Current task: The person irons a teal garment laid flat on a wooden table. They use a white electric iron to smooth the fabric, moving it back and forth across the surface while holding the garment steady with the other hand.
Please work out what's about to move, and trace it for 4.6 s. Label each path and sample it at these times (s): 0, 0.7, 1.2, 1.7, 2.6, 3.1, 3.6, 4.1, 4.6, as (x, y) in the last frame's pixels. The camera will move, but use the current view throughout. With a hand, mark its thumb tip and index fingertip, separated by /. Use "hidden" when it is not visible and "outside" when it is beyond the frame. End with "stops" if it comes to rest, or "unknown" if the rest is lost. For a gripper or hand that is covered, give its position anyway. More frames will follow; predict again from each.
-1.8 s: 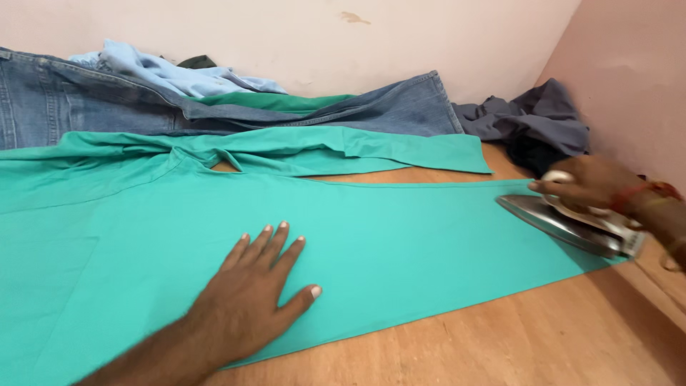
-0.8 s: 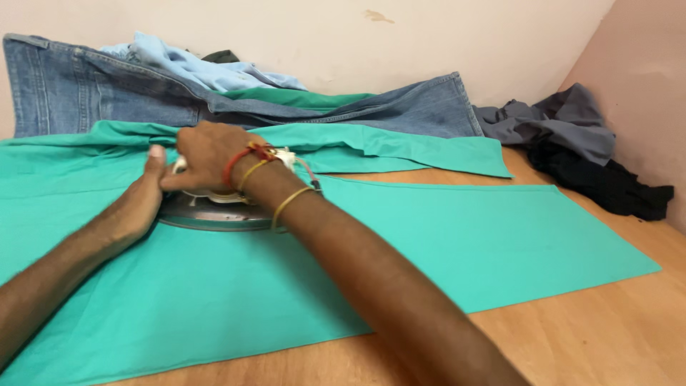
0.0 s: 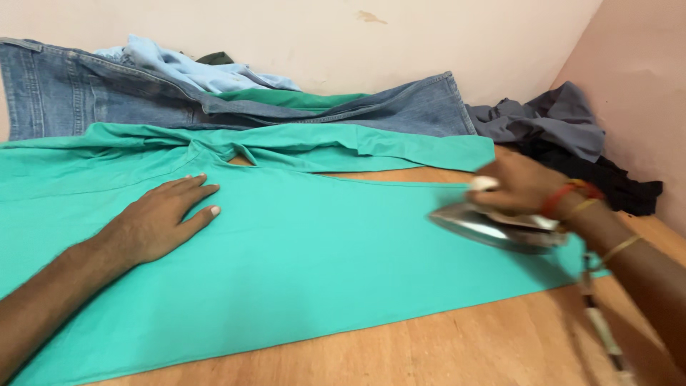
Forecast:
white electric iron: (502, 220) (458, 231) (264, 201) (302, 262) (446, 242) (189, 262) (215, 264) (426, 216) (375, 246)
left hand: (213, 214)/(212, 188) (204, 211)/(217, 188) (177, 177)/(205, 174) (199, 207)/(207, 190) (205, 201)/(206, 185) (222, 183)/(163, 187) (250, 226)/(250, 217) (480, 187)/(452, 184) (430, 220)/(387, 221)
right hand: (470, 198)/(487, 200) (429, 214)/(442, 211) (210, 172)/(241, 158) (249, 245)/(281, 215) (402, 221)/(429, 225) (190, 185)/(171, 195) (467, 203)/(462, 184) (533, 216)/(531, 189) (536, 219)/(533, 195)

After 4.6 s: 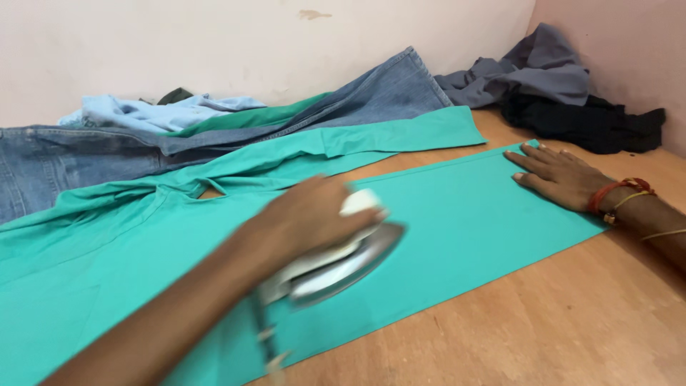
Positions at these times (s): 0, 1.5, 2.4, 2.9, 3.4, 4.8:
white electric iron: (330, 257) (249, 278) (428, 214) (286, 255) (165, 273) (182, 291)
left hand: (378, 219)/(341, 228) (297, 234)/(253, 250) (481, 186)/(438, 185) (329, 216)/(288, 238) (204, 234)/(170, 253) (217, 267)/(187, 276)
right hand: (519, 179)/(513, 153) (531, 172)/(516, 151) (508, 177)/(495, 157) (527, 170)/(516, 149) (488, 194)/(467, 175) (512, 175)/(501, 158)

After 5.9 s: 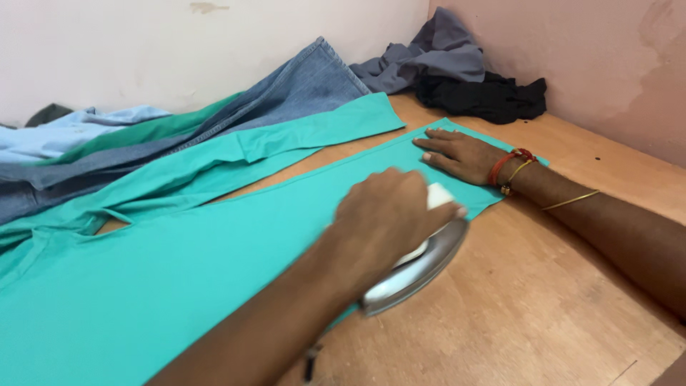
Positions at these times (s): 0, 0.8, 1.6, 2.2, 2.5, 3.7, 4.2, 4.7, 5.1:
white electric iron: (407, 255) (85, 365) (384, 225) (76, 333) (24, 326) (333, 264) (477, 196) (335, 250) (329, 222)
left hand: (459, 214)/(410, 214) (120, 329)/(104, 342) (434, 182)/(392, 179) (116, 280)/(80, 308) (59, 278)/(20, 305) (386, 221)/(345, 222) (520, 156)/(492, 152) (377, 202)/(343, 215) (366, 179)/(337, 204)
right hand: (427, 160)/(416, 143) (424, 161)/(414, 144) (428, 155)/(414, 143) (430, 156)/(416, 142) (430, 158)/(416, 144) (447, 141)/(440, 130) (495, 86)/(485, 88) (473, 146)/(462, 136) (471, 143)/(462, 140)

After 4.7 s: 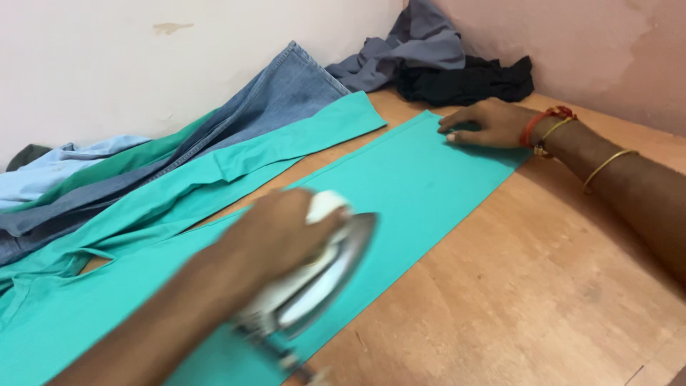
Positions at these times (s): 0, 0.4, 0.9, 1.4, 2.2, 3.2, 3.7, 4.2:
white electric iron: (305, 270) (299, 240) (404, 166) (278, 272) (365, 178) (347, 189) (348, 223) (243, 245)
left hand: (344, 215)/(313, 230) (333, 189)/(307, 219) (430, 122)/(405, 117) (312, 212)/(278, 235) (398, 141)/(368, 146) (379, 147)/(352, 153) (382, 177)/(349, 187) (275, 190)/(245, 214)
right hand: (451, 137)/(441, 127) (450, 134)/(441, 131) (448, 135)/(434, 118) (435, 137)/(435, 130) (440, 141)/(432, 129) stops

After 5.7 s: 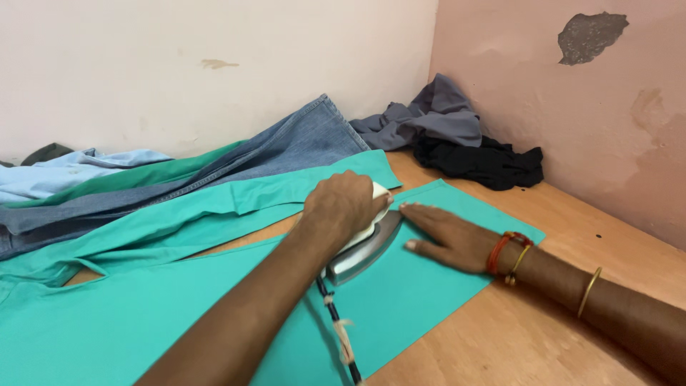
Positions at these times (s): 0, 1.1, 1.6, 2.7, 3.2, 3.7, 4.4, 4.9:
white electric iron: (357, 236) (356, 229) (351, 290) (425, 302) (480, 263) (424, 269) (492, 237) (498, 238)
left hand: (390, 199)/(361, 205) (387, 193)/(363, 195) (394, 247)/(354, 253) (471, 266)/(434, 267) (536, 225)/(508, 216) (471, 227)/(440, 225) (542, 200)/(514, 200) (550, 205)/(529, 202)
right hand: (411, 245)/(405, 210) (450, 211)/(445, 186) (449, 211)/(445, 189) (488, 190)/(485, 184) (502, 190)/(488, 181) (505, 181)/(498, 177) (544, 169)/(537, 169) (534, 177)/(529, 176)

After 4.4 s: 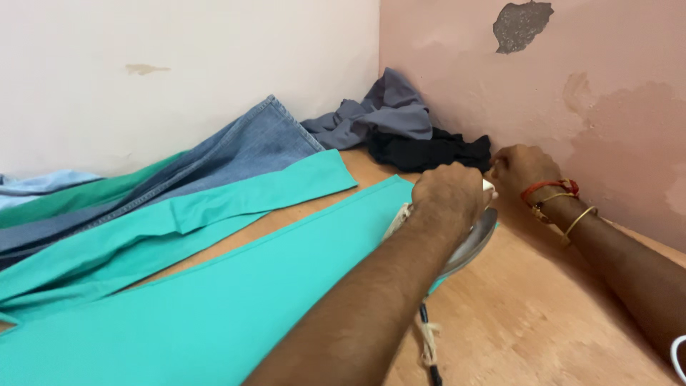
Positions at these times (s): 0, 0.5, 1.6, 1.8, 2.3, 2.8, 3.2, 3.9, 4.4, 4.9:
white electric iron: (450, 236) (456, 237) (394, 231) (375, 226) (410, 223) (386, 211) (398, 218) (378, 198) (331, 231) (323, 295)
left hand: (495, 196)/(470, 197) (503, 200)/(483, 198) (429, 192)/(407, 187) (405, 186)/(386, 183) (443, 185)/(421, 179) (418, 175)/(401, 168) (431, 182)/(411, 173) (408, 163)/(388, 162) (365, 194)/(336, 198) (370, 254)/(331, 259)
right hand: (499, 162)/(493, 162) (490, 170)/(486, 170) (491, 176)/(487, 175) (493, 176)/(489, 177) (484, 178)/(485, 177) (482, 181)/(487, 182) (482, 177)/(486, 178) (486, 177)/(493, 180) stops

